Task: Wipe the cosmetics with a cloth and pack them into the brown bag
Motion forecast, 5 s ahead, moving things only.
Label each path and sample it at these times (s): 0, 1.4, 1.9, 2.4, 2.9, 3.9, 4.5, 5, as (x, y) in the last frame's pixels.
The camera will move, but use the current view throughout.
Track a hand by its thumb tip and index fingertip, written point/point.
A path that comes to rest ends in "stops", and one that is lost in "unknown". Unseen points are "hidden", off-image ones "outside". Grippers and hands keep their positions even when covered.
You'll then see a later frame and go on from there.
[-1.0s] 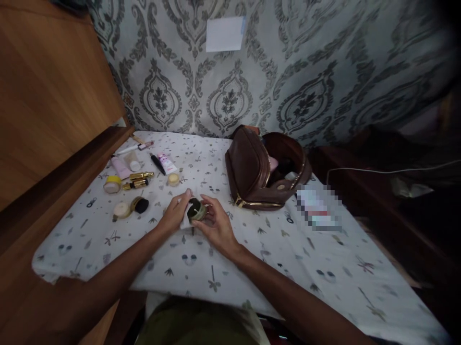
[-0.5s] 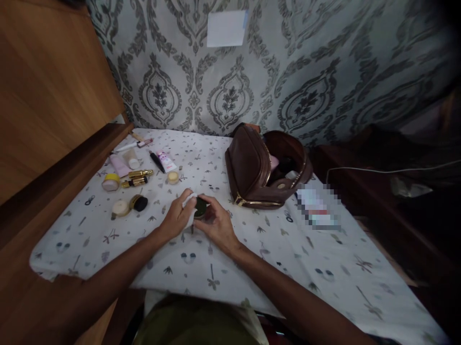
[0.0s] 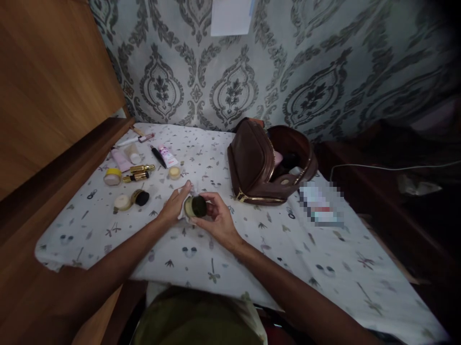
green jar with black lid: (195, 206) (281, 176) (325, 142) (299, 168) hidden hidden hidden hidden
white wiping cloth: (184, 209) (224, 195) (273, 209) (277, 212) (279, 211) (275, 214) (269, 214) (270, 212)
left hand: (192, 181)/(193, 195) (238, 194)/(236, 199) (275, 208)/(285, 187) (271, 213)/(287, 185) (279, 209)/(290, 187) (275, 210)/(286, 188) (266, 213)/(281, 192) (266, 209)/(283, 185)
right hand: (190, 219)/(199, 198) (302, 179)/(275, 175) (325, 153)/(329, 133) (298, 175)/(299, 171) (287, 180)/(280, 176) (281, 193)/(280, 195) (276, 194)/(280, 195) (336, 160)/(320, 172)

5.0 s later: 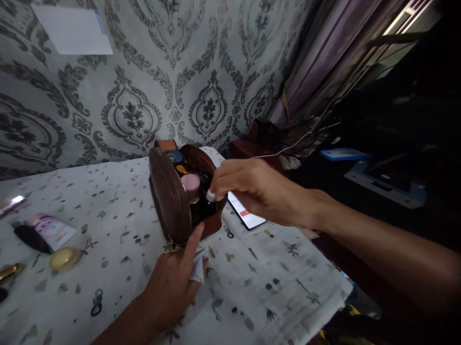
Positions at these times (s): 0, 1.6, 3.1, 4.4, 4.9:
white wiping cloth: (198, 267) (88, 301) outside (56, 344) (76, 324)
pink jar with yellow lid: outside outside hidden (93, 316) (102, 288)
left hand: (195, 261)/(201, 222) (82, 314)/(101, 282) outside (68, 287)/(105, 275) (107, 330)/(101, 271)
right hand: (226, 192)/(219, 210) (198, 204)/(188, 217) outside/(63, 333) outside/(78, 316) (88, 301)/(94, 301)

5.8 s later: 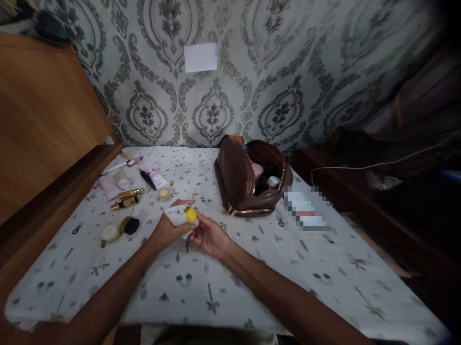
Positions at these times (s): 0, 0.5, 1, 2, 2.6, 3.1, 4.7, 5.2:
white wiping cloth: (176, 217) (172, 218) (175, 215) (175, 215) (176, 214) (197, 205) hidden hidden
pink jar with yellow lid: (192, 217) (187, 221) (189, 216) (188, 214) (194, 215) (234, 203) (261, 162) (284, 149)
left hand: (194, 221)/(193, 205) (183, 210)/(181, 210) (189, 213)/(189, 210) (186, 210)/(186, 215) (189, 213)/(187, 211) (212, 205)/(213, 207) unknown
right hand: (192, 210)/(187, 216) (193, 217)/(184, 223) (192, 212)/(186, 218) (191, 212)/(187, 214) (195, 212)/(194, 209) (249, 198)/(237, 198) (263, 165)/(257, 161) (284, 152)/(282, 145)

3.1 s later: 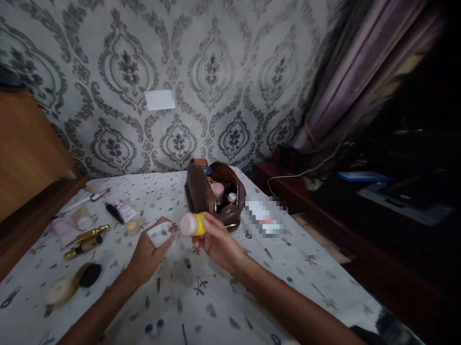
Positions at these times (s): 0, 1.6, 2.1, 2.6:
pink jar with yellow lid: (192, 225) (218, 183) (231, 170) (225, 189)
right hand: (202, 219)/(197, 220) (220, 185)/(215, 182) (232, 173)/(229, 167) (227, 191)/(223, 187)

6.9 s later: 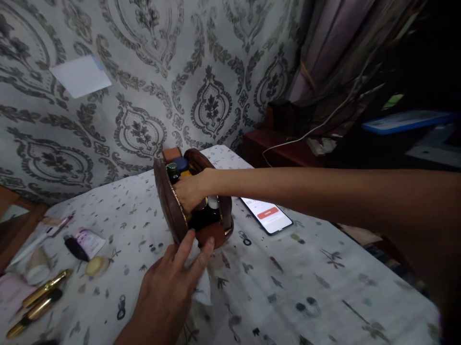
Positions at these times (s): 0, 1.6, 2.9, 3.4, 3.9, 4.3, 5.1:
white wiping cloth: (202, 283) (203, 284) outside (7, 329) (12, 323) (78, 342) (75, 313)
gold and black makeup tube: (35, 312) (35, 312) hidden (30, 313) (36, 302) (108, 320) (102, 319)
left hand: (176, 269)/(211, 239) (177, 284)/(209, 241) outside/(17, 335) (19, 328)/(18, 332) (16, 323)/(31, 319) outside/(92, 318) (55, 288)/(107, 277)
right hand: (183, 209)/(185, 213) (196, 194)/(192, 198) unknown

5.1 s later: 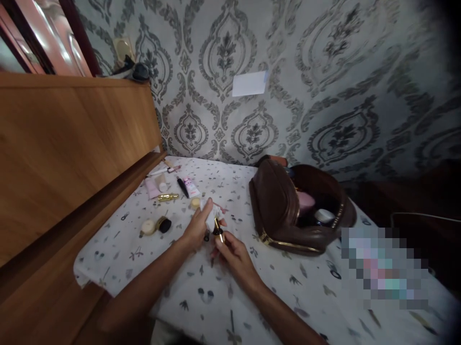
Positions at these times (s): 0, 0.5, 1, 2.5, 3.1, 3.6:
white wiping cloth: (210, 217) (220, 232) (216, 227) (212, 221) (205, 217) hidden
gold and black makeup tube: (219, 231) (230, 225) (232, 222) (230, 225) (229, 222) (263, 233)
left hand: (213, 197)/(224, 212) (236, 233)/(232, 234) (226, 219)/(226, 226) (218, 208)/(215, 229) (213, 204)/(212, 221) unknown
right hand: (215, 237)/(215, 245) (217, 239)/(218, 243) (221, 243)/(226, 231) (235, 225)/(233, 221) (233, 227)/(234, 226) (257, 237)/(256, 233)

